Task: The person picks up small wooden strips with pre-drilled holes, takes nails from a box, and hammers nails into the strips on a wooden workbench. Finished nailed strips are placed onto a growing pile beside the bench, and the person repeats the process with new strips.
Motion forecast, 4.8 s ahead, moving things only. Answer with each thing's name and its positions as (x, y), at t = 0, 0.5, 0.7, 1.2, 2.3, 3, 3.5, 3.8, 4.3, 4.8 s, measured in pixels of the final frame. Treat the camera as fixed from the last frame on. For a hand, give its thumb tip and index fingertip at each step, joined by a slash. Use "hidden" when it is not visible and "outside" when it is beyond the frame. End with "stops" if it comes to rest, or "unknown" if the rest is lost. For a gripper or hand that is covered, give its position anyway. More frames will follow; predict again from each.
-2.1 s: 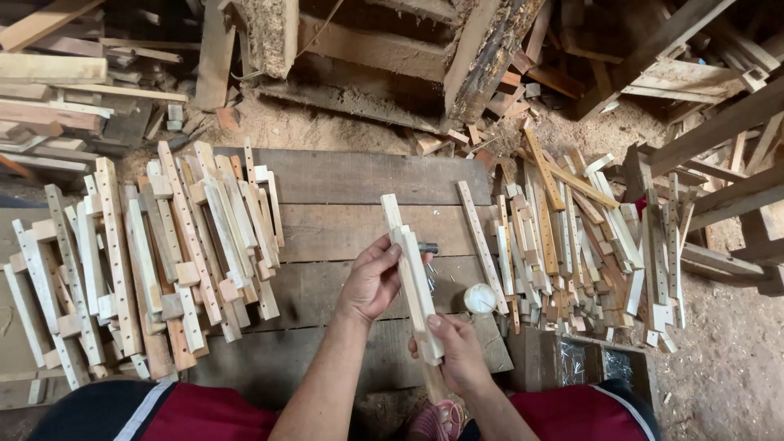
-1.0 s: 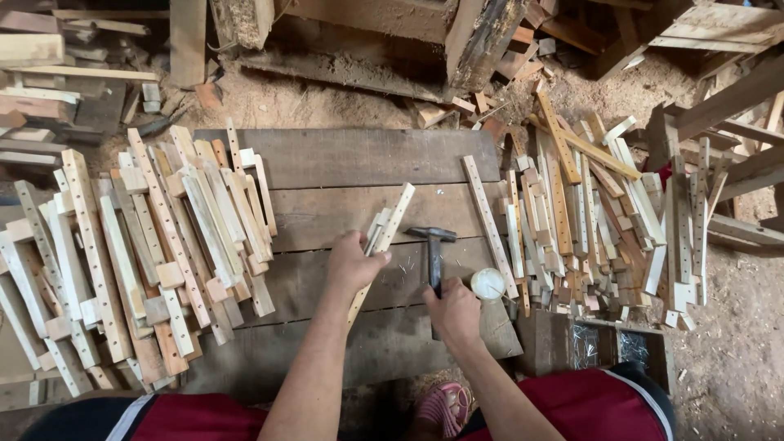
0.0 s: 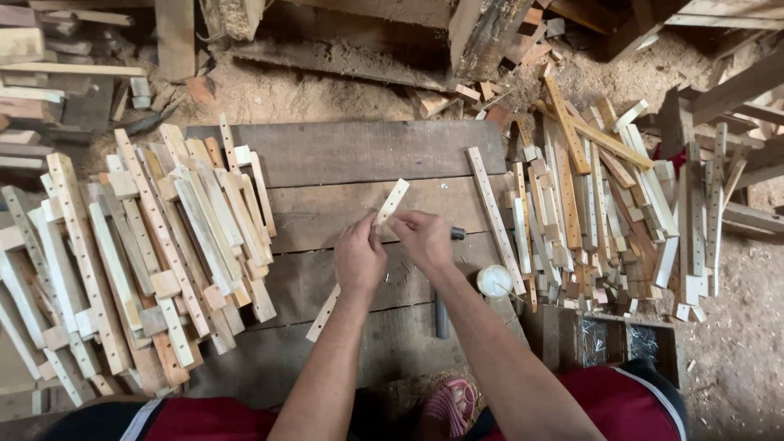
dark metal hammer: (441, 288) (448, 273) (447, 272) (421, 283) (421, 283) (421, 283) (420, 273) (435, 271) (425, 245) (411, 251)
small steel nail: hidden hidden hidden (442, 267) (433, 272) (417, 251) (380, 222) (380, 220) (381, 220) hidden
left hand: (375, 233)/(376, 213) (382, 231)/(368, 208) (376, 229)/(364, 208) (385, 233)/(379, 215) (396, 247)/(393, 232) (415, 251)/(417, 250) (378, 225)/(381, 219) (376, 230)/(378, 219) (382, 226)/(383, 221) (379, 222)/(380, 219)
right hand: (390, 218)/(393, 212) (428, 281)/(444, 282) (425, 294)/(440, 298) (444, 279)/(445, 278) (432, 278)/(430, 271) (418, 253)/(416, 253) (403, 283)/(424, 287) (423, 273)/(430, 278) (426, 263)/(420, 267) (411, 265)/(410, 264)

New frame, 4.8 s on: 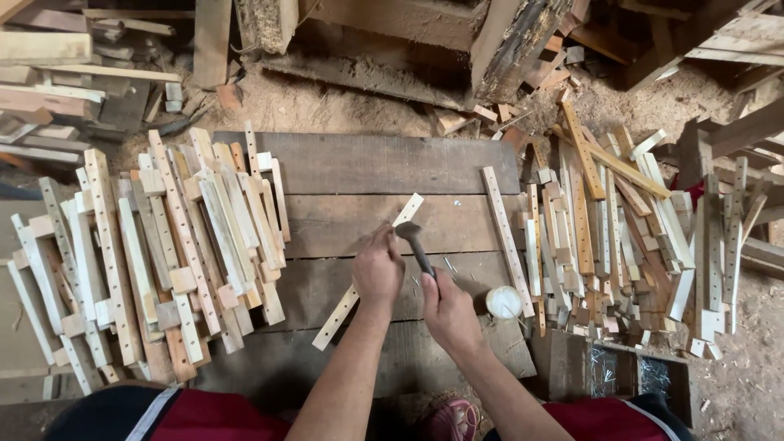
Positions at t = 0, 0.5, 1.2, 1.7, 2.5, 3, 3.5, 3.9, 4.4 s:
pale drilled wooden strip assembly: (368, 271) (369, 274) (369, 272) (369, 272) (353, 280) (353, 283) (371, 262) (373, 257) (378, 254)
dark metal hammer: (424, 263) (436, 266) (416, 259) (446, 267) (464, 270) stops
small steel nail: hidden hidden hidden hidden hidden (444, 277) (438, 274) (448, 270) (496, 256)
left hand: (393, 233)/(394, 231) (391, 241)/(386, 221) (390, 248)/(383, 224) (406, 244)/(390, 224) (388, 260)/(385, 247) (394, 262)/(387, 241) (360, 224)/(342, 215) (389, 303)/(421, 278) (422, 237)/(416, 227)
right hand: (422, 278)/(421, 277) (429, 285)/(425, 289) (413, 272)/(423, 284) (452, 276)/(440, 284) (442, 291)/(445, 291) (439, 283)/(439, 281) (439, 277)/(434, 272) (449, 274)/(447, 271) (499, 262)/(498, 255)

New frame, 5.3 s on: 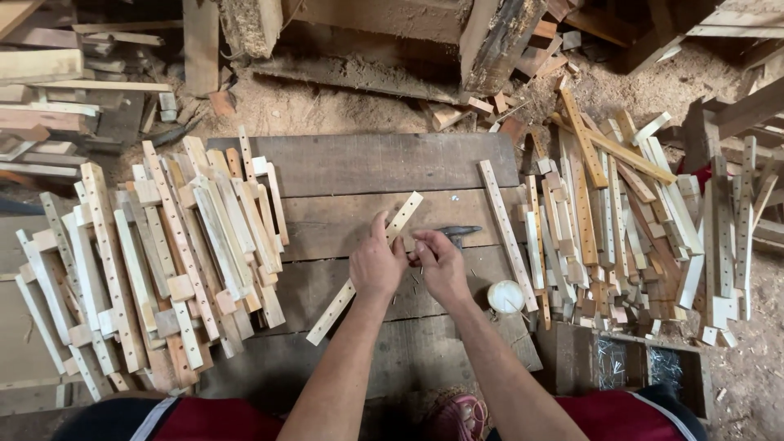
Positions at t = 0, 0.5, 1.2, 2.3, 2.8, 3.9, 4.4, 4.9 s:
pale drilled wooden strip assembly: (364, 268) (364, 268) (363, 269) (363, 269) (363, 268) (331, 282) (337, 288) (337, 287)
dark metal hammer: (456, 251) (456, 251) (456, 260) (417, 260) (413, 250) (412, 301) (411, 308) (411, 308)
small steel nail: (414, 239) (395, 228) (392, 228) hidden hidden hidden hidden hidden
small steel nail: hidden hidden hidden hidden hidden hidden (445, 277) (383, 239)
left hand: (399, 241)/(384, 216) (396, 232)/(400, 228) (389, 235)/(395, 227) (397, 240)/(387, 231) (395, 241)/(386, 237) (364, 257)/(357, 249) (369, 245)/(363, 227) (383, 242)/(382, 240)
right hand: (421, 243)/(415, 232) (409, 232)/(415, 223) (451, 266)/(445, 282) (425, 274)/(423, 284) (420, 264)/(423, 283) (412, 316)/(425, 313) (439, 280)/(444, 284) (386, 245)/(395, 230)

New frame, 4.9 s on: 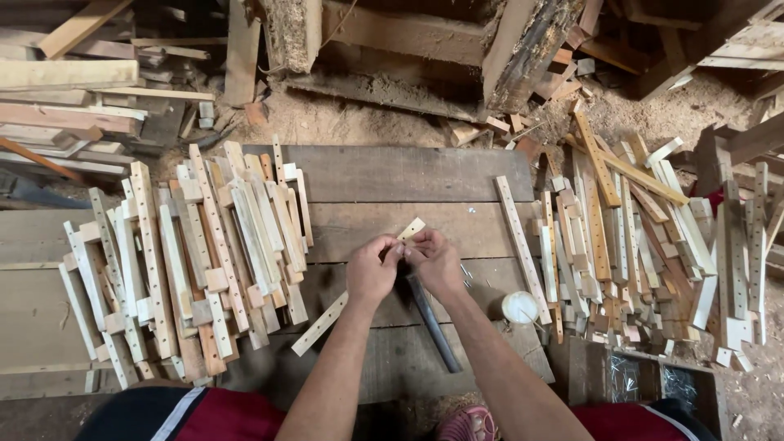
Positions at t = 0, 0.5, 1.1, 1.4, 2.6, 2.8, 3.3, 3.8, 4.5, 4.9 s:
pale drilled wooden strip assembly: (358, 288) (359, 288) (357, 288) (355, 292) (356, 289) (376, 244) (391, 242) (385, 262) (376, 277) (378, 277)
dark metal hammer: (428, 314) (427, 301) (423, 271) (419, 275) (427, 273) (447, 296) (452, 305) (446, 296) (455, 302) (455, 302)
left hand: (403, 248)/(402, 246) (395, 244)/(399, 242) (394, 251)/(395, 243) (394, 249)/(396, 244) (399, 261)/(391, 251) (389, 245)/(383, 244) (416, 236)/(387, 200) (422, 250)/(417, 235) (410, 253)/(396, 240) (456, 261)/(453, 257)
right hand: (405, 251)/(414, 238) (428, 319)/(444, 318) (428, 284)/(419, 292) (425, 287)/(417, 297) (423, 286)/(425, 302) (445, 310)/(454, 297) (455, 278)/(452, 280) (438, 316)/(458, 311) (465, 278)/(470, 278) (462, 270)/(461, 273)

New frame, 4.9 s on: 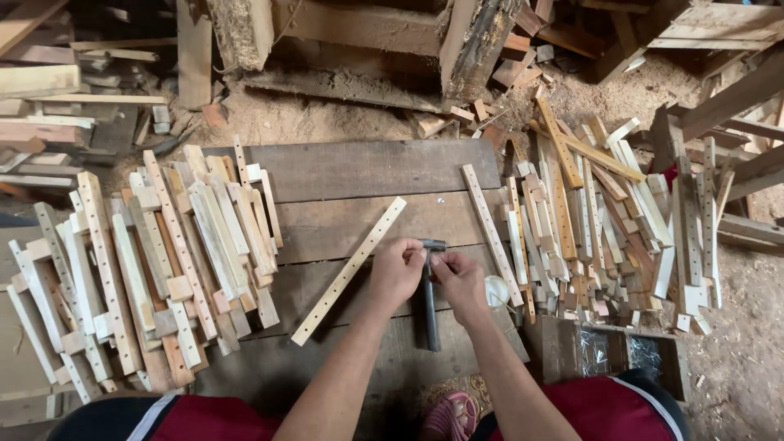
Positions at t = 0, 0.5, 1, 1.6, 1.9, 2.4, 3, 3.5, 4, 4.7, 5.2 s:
pale drilled wooden strip assembly: (349, 271) (349, 271) (349, 271) (347, 275) (349, 270) (349, 271) (346, 270) (346, 271) (348, 272) (349, 272) (254, 228)
dark metal hammer: (429, 289) (429, 289) (429, 289) (429, 289) (427, 284) (419, 237) (405, 244) (421, 238) (401, 247) (425, 258) (419, 260)
small steel nail: (429, 254) (426, 260) (421, 256) (372, 228) (377, 223) (380, 226) (376, 228) hidden hidden hidden hidden
left hand: (425, 249)/(422, 246) (421, 257)/(423, 261) (416, 250)/(420, 255) (372, 228)/(374, 224) (376, 226)/(380, 222) (376, 232)/(382, 226) (376, 230)/(378, 225) (380, 239)/(370, 224) (379, 241)/(370, 223) (371, 256)/(362, 247) (258, 235)/(248, 233)
right hand: (431, 258)/(431, 261) (431, 259)/(426, 264) (421, 265)/(419, 269) (425, 277)/(433, 282) (411, 295)/(438, 292) (427, 255)/(417, 267) (413, 263)/(403, 267) (427, 258)/(411, 264) (404, 259)/(408, 278) (419, 269)/(424, 266) (278, 271)/(278, 249)

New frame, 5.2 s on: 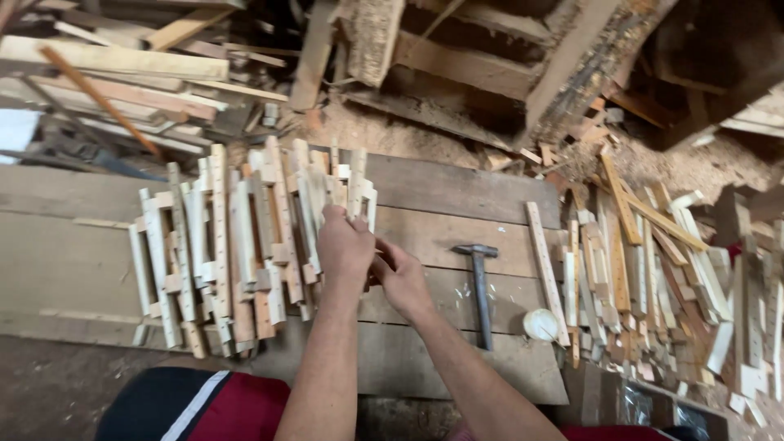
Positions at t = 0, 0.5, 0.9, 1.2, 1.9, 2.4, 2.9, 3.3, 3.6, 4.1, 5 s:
pale drilled wooden strip assembly: (354, 214) (314, 230) hidden hidden hidden hidden hidden hidden hidden hidden hidden
left hand: (358, 220)/(347, 217) (322, 213)/(310, 202) (456, 238)/(468, 249) (515, 264)/(501, 263) (579, 299)/(574, 298) (630, 329)/(616, 317) (674, 346)/(665, 340) (684, 337)/(670, 334) (687, 345)/(674, 341) (648, 365)/(619, 356) (711, 389)/(691, 397)
right hand: (367, 254)/(368, 237) (334, 250)/(329, 234) (461, 269)/(448, 243) (536, 290)/(517, 266) (568, 312)/(569, 304) (622, 352)/(616, 346) (606, 386)/(613, 397) (606, 373)/(603, 378) (614, 384)/(627, 389) (633, 385)/(634, 394) (667, 403)/(661, 383)

